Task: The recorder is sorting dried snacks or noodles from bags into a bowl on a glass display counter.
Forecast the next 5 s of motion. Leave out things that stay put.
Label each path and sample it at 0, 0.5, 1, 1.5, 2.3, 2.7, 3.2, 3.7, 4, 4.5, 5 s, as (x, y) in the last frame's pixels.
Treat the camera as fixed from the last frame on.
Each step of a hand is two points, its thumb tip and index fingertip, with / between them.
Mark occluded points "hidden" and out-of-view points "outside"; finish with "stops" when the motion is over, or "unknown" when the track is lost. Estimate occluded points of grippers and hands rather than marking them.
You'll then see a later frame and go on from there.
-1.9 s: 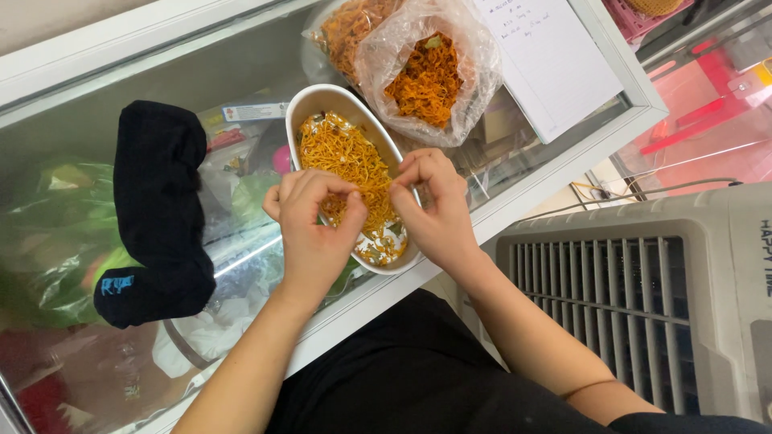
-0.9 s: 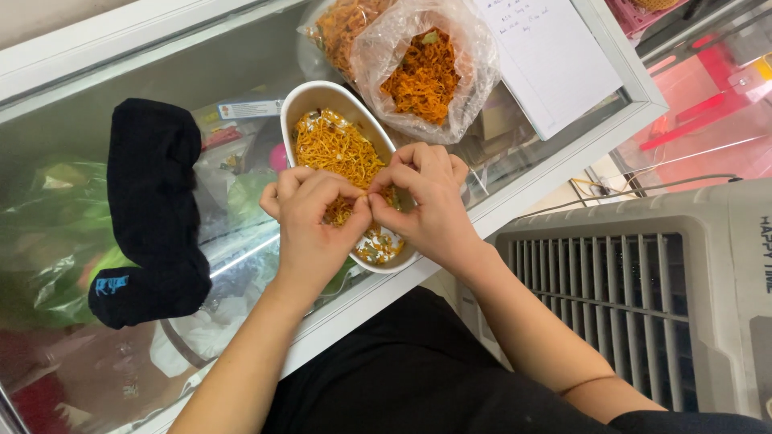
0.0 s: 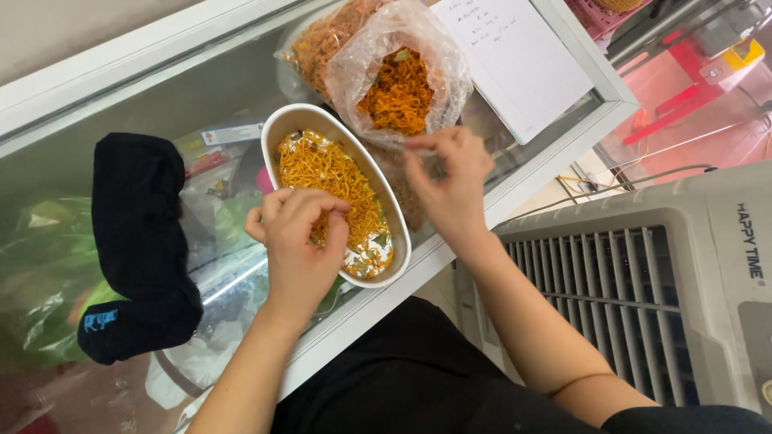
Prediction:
orange dried snack strip: hidden (418, 105) (354, 195) (352, 210) hidden hidden hidden hidden hidden hidden hidden
orange dried snack strip: hidden hidden hidden hidden hidden hidden hidden hidden (387, 104) (365, 151) (344, 205)
left hand: (340, 215)/(344, 212) (341, 217)/(344, 208) (347, 209)/(341, 195) (342, 219)/(334, 213) (338, 214)/(339, 209) (340, 217)/(339, 210) (340, 217)/(340, 212) (339, 217)/(338, 211) (338, 217)/(339, 212) (341, 213)/(337, 205) (337, 210)/(334, 205)
right hand: (403, 161)/(407, 152) (417, 112)/(424, 109) (366, 203)/(368, 193) (365, 218)/(370, 207) (411, 116)/(410, 107) (404, 121)/(406, 105) (403, 107)/(409, 104) (398, 110)/(400, 99) (395, 115)/(393, 101) (376, 169)/(382, 162) (355, 222)/(358, 207)

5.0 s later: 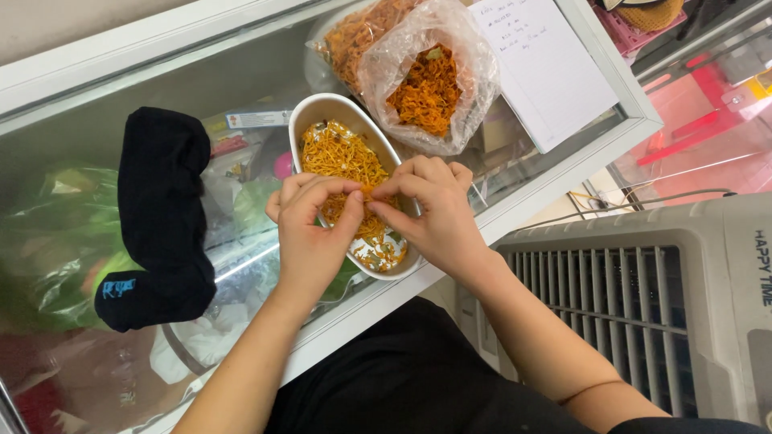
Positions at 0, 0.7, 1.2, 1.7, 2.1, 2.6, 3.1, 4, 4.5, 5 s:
orange dried snack strip: (367, 194) (377, 190) (375, 197) (390, 189) (379, 199) (380, 196) (375, 195) (379, 207) (373, 200) (375, 196)
left hand: (360, 199)/(357, 194) (364, 208)/(356, 202) (373, 208)/(368, 196) (364, 205)/(360, 201) (376, 214)/(370, 206) (375, 210)/(370, 201) (371, 208)/(364, 199) (375, 215)/(367, 209) (366, 208)/(358, 203) (358, 203)/(349, 196)
right hand: (376, 212)/(381, 197) (395, 188)/(396, 182) (387, 202)/(380, 190) (414, 182)/(407, 176) (389, 202)/(382, 191) (388, 201)/(389, 193) (387, 205)/(393, 194) (388, 208)/(393, 200) (388, 210)/(389, 199) (395, 200)/(398, 197)

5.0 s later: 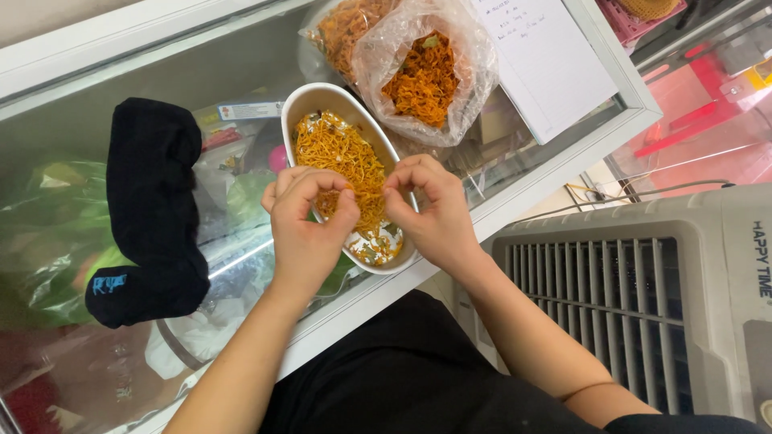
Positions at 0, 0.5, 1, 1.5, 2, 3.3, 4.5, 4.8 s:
orange dried snack strip: (368, 190) (365, 189) (371, 188) (365, 190) (368, 196) (379, 216) (364, 193) (369, 196)
left hand: (351, 199)/(342, 191) (363, 200)/(357, 192) (350, 195)/(343, 191) (364, 202)/(356, 196) (367, 206)/(358, 201) (345, 199)/(349, 189) (366, 205)/(359, 199) (366, 206)/(359, 200)
right hand: (389, 195)/(391, 191) (372, 204)/(379, 192) (399, 191)/(404, 188) (372, 201)/(376, 188) (374, 206)/(381, 193) (388, 220)/(393, 211) (374, 203)/(376, 191) (376, 205)/(381, 196)

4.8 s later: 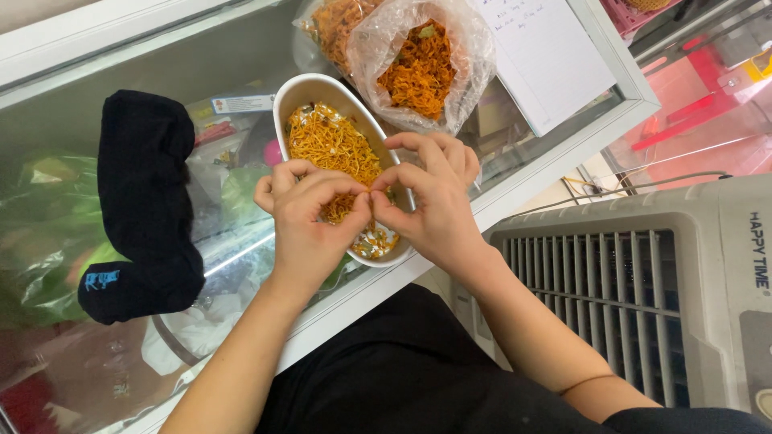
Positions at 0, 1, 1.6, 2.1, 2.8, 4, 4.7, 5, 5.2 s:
orange dried snack strip: hidden hidden hidden hidden (431, 102) (376, 184) (374, 181) (363, 177) (370, 178)
left hand: (366, 201)/(359, 195) (369, 204)/(371, 186) (368, 202)/(358, 196) (355, 200)/(365, 191) (357, 201)/(367, 194) (365, 199)/(358, 195) (379, 200)/(364, 183) (367, 193)/(357, 186) (367, 194)/(358, 186)
right hand: (376, 200)/(381, 190) (386, 189)/(390, 181) (394, 188)/(400, 178) (436, 120)/(440, 112) (429, 112)/(443, 105) (388, 185)/(388, 184) (388, 182)/(388, 181) (401, 174)/(403, 171) (391, 187)/(388, 172)

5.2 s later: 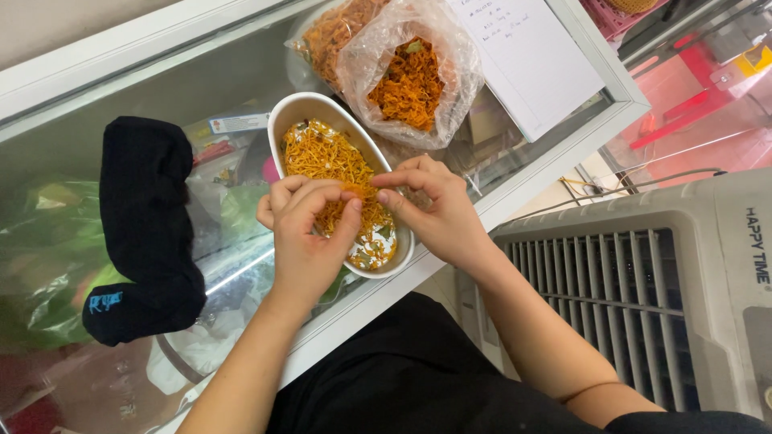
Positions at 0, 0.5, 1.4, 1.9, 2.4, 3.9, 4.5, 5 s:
orange dried snack strip: (361, 190) (361, 195) (381, 178) (380, 190) (388, 190) (372, 186) (372, 194) (372, 202)
left hand: (359, 206)/(349, 200) (362, 208)/(356, 196) (371, 305)/(356, 240) unknown
right hand: (382, 199)/(379, 184) (371, 204)/(372, 192) (389, 185)/(390, 183) (393, 196)/(392, 193) (406, 186)/(406, 188) (383, 193)/(378, 194) (378, 203)/(383, 193) (375, 206)/(381, 198)

